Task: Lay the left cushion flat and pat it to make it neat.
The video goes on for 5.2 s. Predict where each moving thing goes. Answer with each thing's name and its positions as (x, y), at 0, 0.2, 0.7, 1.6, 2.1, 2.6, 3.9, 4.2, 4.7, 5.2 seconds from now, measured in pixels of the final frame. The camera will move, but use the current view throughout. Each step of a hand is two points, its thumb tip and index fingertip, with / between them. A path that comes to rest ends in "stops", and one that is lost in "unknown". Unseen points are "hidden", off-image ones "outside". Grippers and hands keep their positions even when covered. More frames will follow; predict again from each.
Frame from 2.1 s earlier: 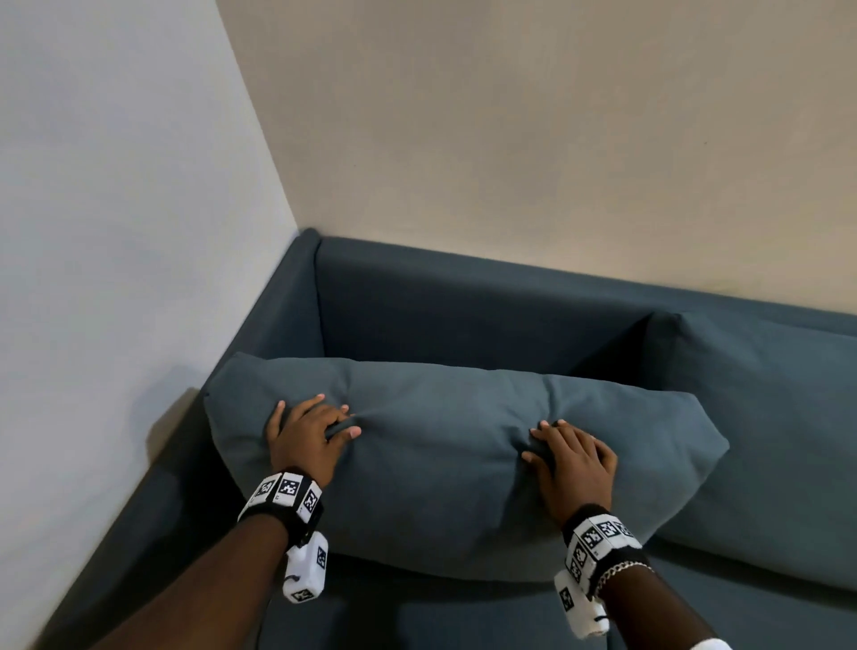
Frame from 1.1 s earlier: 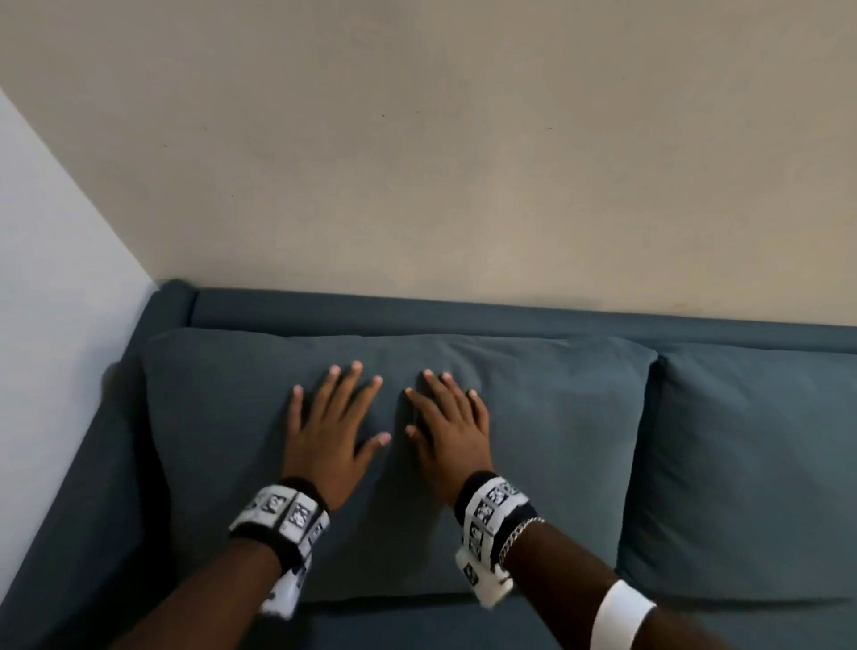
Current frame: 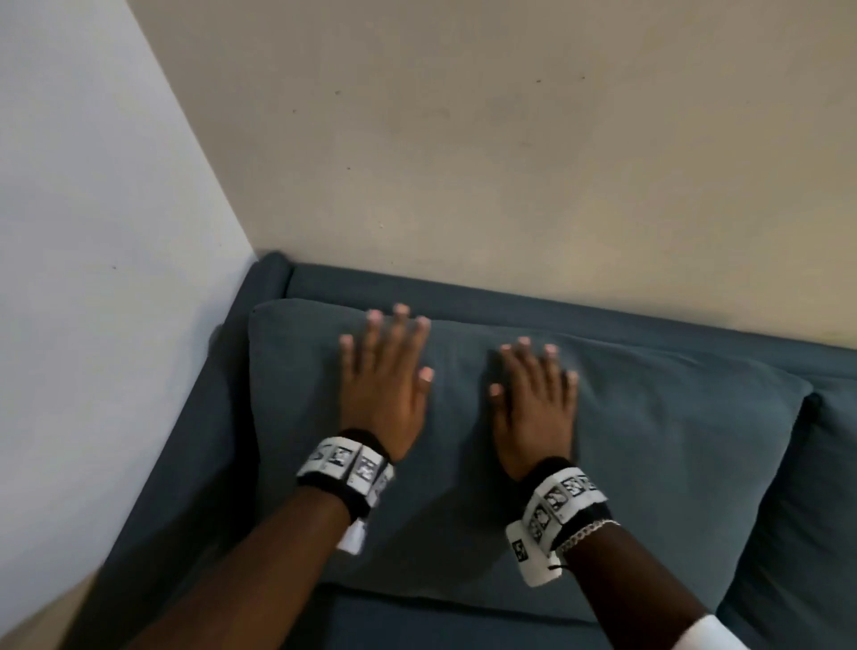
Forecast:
left hand: (408, 368)/(400, 323) (448, 397)/(450, 353) (577, 446)/(564, 388) (490, 501)/(493, 457) (445, 537)/(448, 498) (385, 541)/(354, 500) (564, 477)/(531, 428) (580, 595)/(602, 554) (645, 564)/(611, 499) outside
right hand: (507, 387)/(521, 352) (480, 415)/(496, 366) (579, 448)/(602, 401) (493, 507)/(507, 468) (445, 530)/(459, 494) (439, 562)/(459, 526) (671, 485)/(715, 463) (593, 566)/(617, 534) (694, 568)/(741, 536) outside

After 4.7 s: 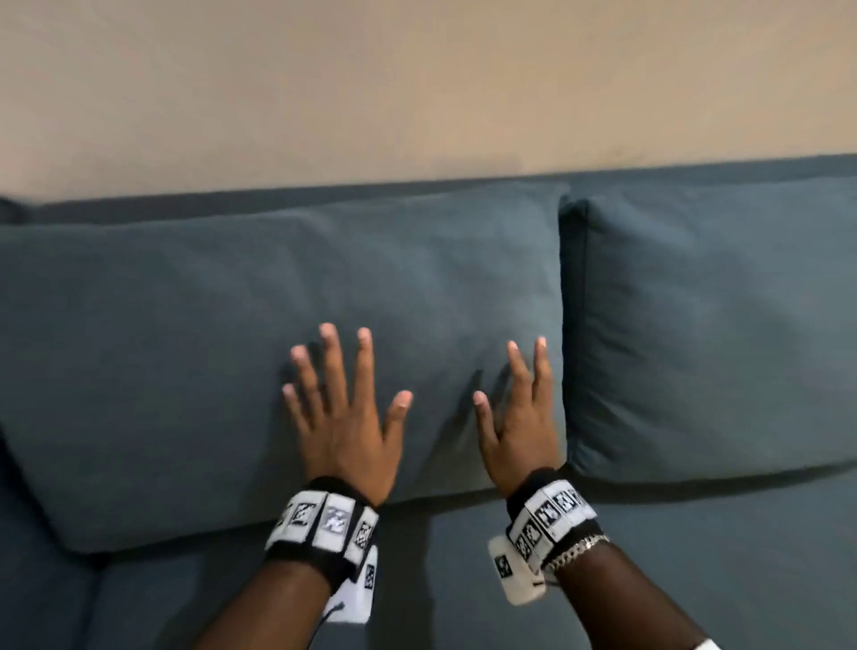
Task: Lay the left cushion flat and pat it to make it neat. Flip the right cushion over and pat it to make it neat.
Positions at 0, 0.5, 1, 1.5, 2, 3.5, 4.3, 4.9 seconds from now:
shorter gray-blue cushion: (737, 328) (737, 328) (737, 328) (737, 328) (737, 328) outside outside (849, 497)
left hand: (403, 393)/(357, 338) (556, 363)/(477, 240) outside outside (843, 306)/(822, 232) outside outside (810, 528)/(733, 469)
right hand: (480, 393)/(514, 346) (629, 371)/(691, 257) outside outside outside outside outside outside/(848, 422)

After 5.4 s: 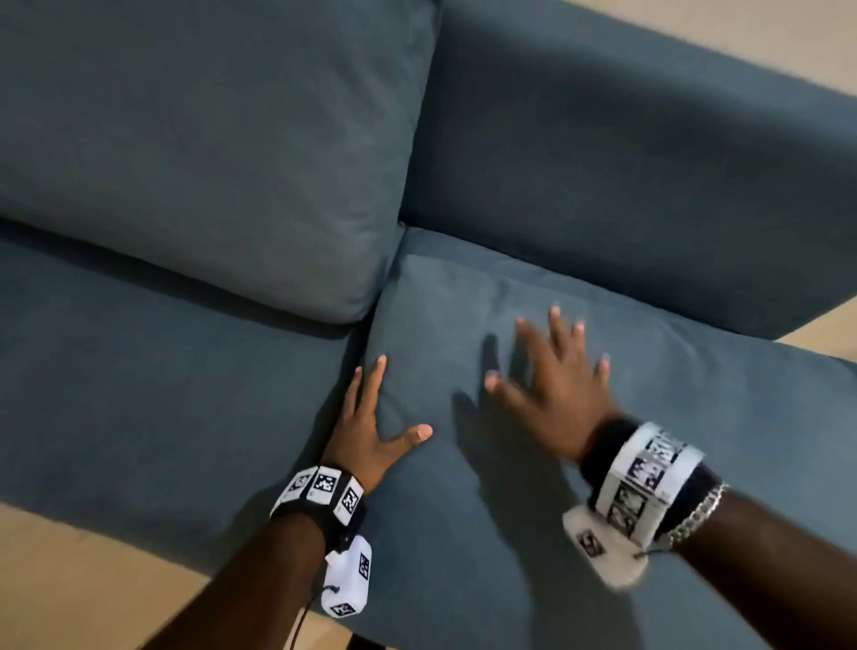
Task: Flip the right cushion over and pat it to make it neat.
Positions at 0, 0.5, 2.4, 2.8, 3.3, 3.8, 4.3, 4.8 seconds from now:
left hand: (431, 433)/(383, 357) (419, 434)/(377, 363) (338, 507)/(357, 517) (327, 509)/(351, 512) (337, 492)/(336, 490) (421, 500)/(374, 440) (464, 447)/(452, 381) (473, 465)/(459, 392)
right hand: (485, 375)/(518, 318) (396, 330)/(428, 293) (315, 587)/(307, 521) (342, 608)/(336, 539) (539, 431)/(603, 372) (466, 499)/(486, 436) (491, 439)/(516, 389) (541, 402)/(561, 362)

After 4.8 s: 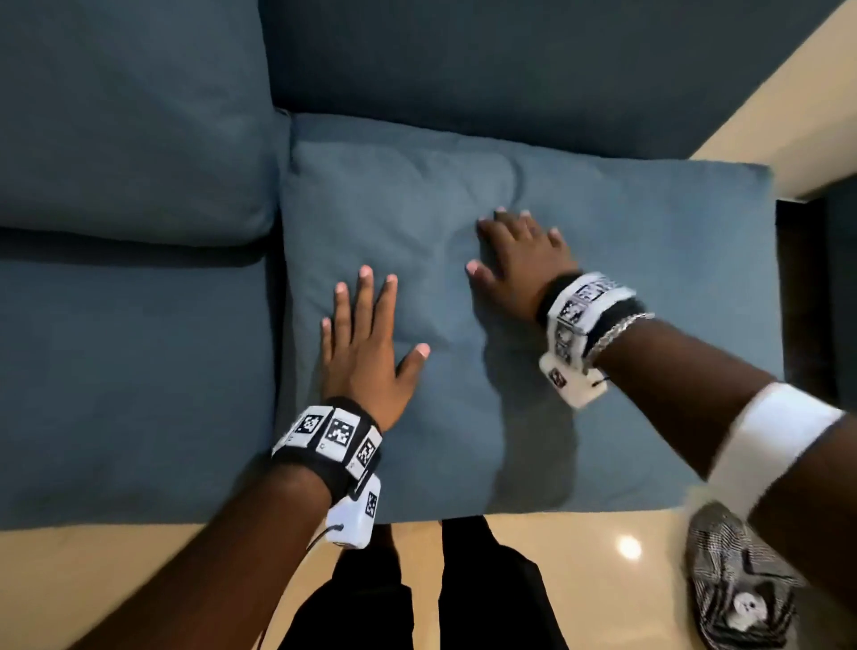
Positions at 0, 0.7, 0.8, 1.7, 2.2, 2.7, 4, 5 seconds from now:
left hand: (422, 346)/(391, 280) (489, 291)/(449, 240) (533, 291)/(498, 239) (640, 309)/(615, 250) (641, 301)/(610, 245) (642, 293)/(601, 243) (622, 288)/(582, 244) (634, 304)/(605, 248)
right hand: (476, 269)/(488, 225) (603, 134)/(653, 70) (564, 269)/(577, 224) (673, 258)/(684, 207) (828, 121)/outside (821, 147)/(854, 116) outside (810, 317)/outside

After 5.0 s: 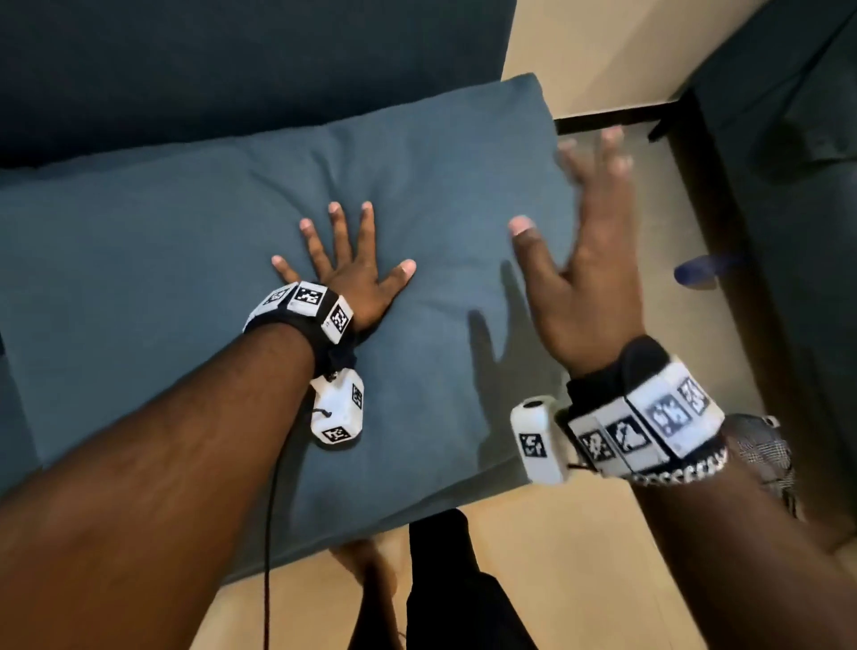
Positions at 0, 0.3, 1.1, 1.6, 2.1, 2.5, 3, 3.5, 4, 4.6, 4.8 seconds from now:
left hand: (413, 263)/(369, 211) (371, 337)/(350, 269) (234, 396)/(197, 342) (235, 418)/(200, 364) (343, 408)/(285, 351) (410, 359)/(371, 294) (441, 363)/(410, 299) (437, 361)/(407, 298) (434, 370)/(406, 308) (430, 341)/(396, 277) (432, 292)/(383, 225)
right hand: (531, 221)/(580, 156) (394, 373)/(402, 316) (268, 505)/(287, 443) (376, 416)/(423, 348) (520, 318)/(578, 255) (555, 317)/(604, 269) (538, 316)/(571, 284) (538, 287)/(588, 249) (452, 301)/(482, 243) (465, 212)/(482, 159) (471, 177)/(507, 98)

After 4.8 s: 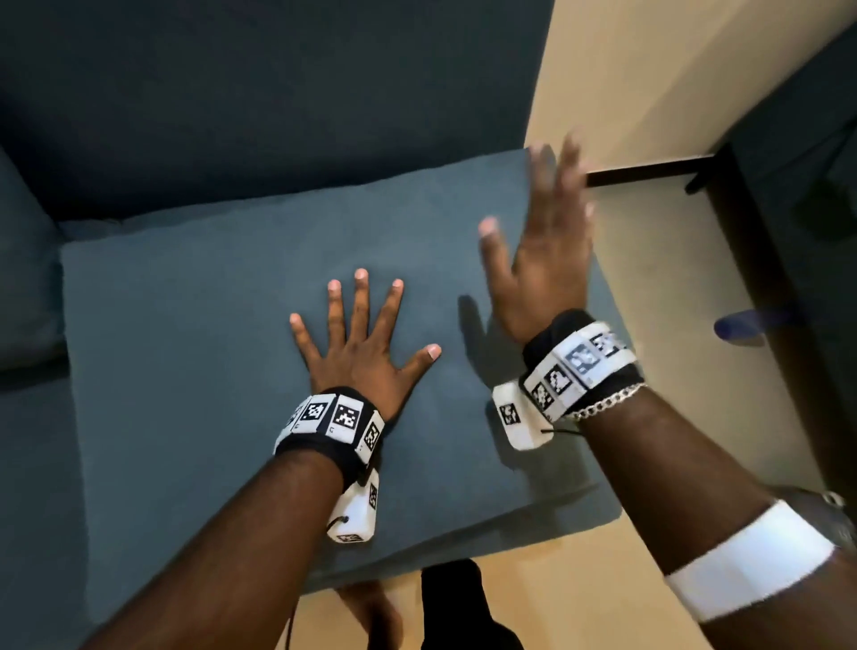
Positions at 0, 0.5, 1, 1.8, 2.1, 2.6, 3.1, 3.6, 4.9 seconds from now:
left hand: (436, 343)/(395, 280) (435, 347)/(388, 281) (437, 350)/(390, 286) (434, 344)/(390, 281) (434, 355)/(393, 281) (394, 391)/(378, 323) (379, 431)/(364, 360) (311, 437)/(305, 383) (344, 573)/(344, 512)
right hand: (471, 244)/(507, 176) (487, 156)/(530, 88) (485, 269)/(512, 223) (546, 281)/(612, 226) (495, 337)/(533, 281) (641, 360)/(674, 334) (628, 430)/(718, 422) (372, 460)/(404, 405) (478, 521)/(516, 479)

